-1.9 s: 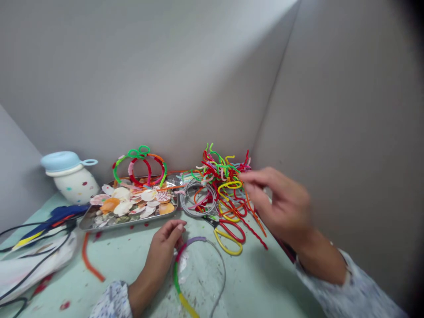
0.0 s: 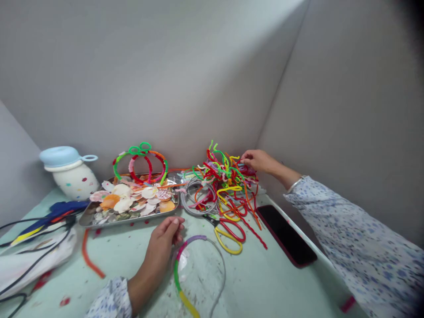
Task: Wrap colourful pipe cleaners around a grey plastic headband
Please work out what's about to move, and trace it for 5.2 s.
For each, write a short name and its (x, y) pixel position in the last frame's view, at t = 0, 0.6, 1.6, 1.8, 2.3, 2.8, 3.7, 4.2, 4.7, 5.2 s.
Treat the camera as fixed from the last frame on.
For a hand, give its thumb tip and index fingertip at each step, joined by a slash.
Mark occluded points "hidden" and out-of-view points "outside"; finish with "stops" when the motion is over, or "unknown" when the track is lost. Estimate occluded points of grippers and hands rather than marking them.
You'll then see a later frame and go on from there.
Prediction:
bunch of colourful pipe cleaners: (225, 170) (226, 169) (225, 168) (223, 166) (219, 168) (218, 165) (223, 166) (226, 149) (226, 158) (233, 159)
pale pink pipe cleaner: hidden hidden hidden hidden hidden hidden hidden hidden (223, 142) (212, 139)
left hand: (181, 219)/(184, 221) (181, 218)/(185, 221) (182, 217)/(184, 220) (181, 217)/(184, 220) (187, 218)/(188, 217) (194, 176)/(188, 169) (209, 161)/(209, 163) (219, 138)/(220, 140) (223, 144)/(223, 146) (202, 133)/(201, 135)
right hand: (243, 160)/(242, 162) (249, 170)/(245, 169) (252, 159)/(248, 158) (251, 156)/(248, 156) (246, 157)/(243, 159) (246, 155)/(245, 156) (235, 164)/(233, 154) (232, 152)/(230, 134) (220, 170)/(221, 149) (233, 167)/(233, 145)

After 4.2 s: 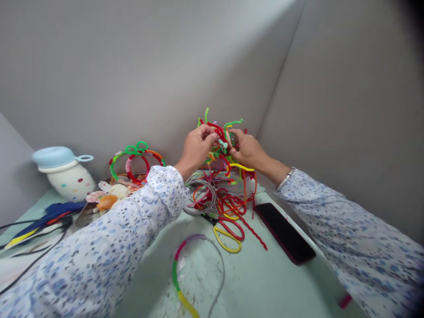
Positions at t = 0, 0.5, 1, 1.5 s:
bunch of colourful pipe cleaners: (224, 147) (225, 157) (232, 157) (229, 170)
pale pink pipe cleaner: hidden (221, 140) (209, 137) (191, 124)
left hand: (217, 136)/(218, 138) (221, 142)/(221, 144) (200, 131)/(199, 133) (143, 134)/(141, 135)
right hand: (231, 150)/(228, 132) (219, 169)/(220, 147) (232, 165)/(232, 143) (227, 180)/(224, 157)

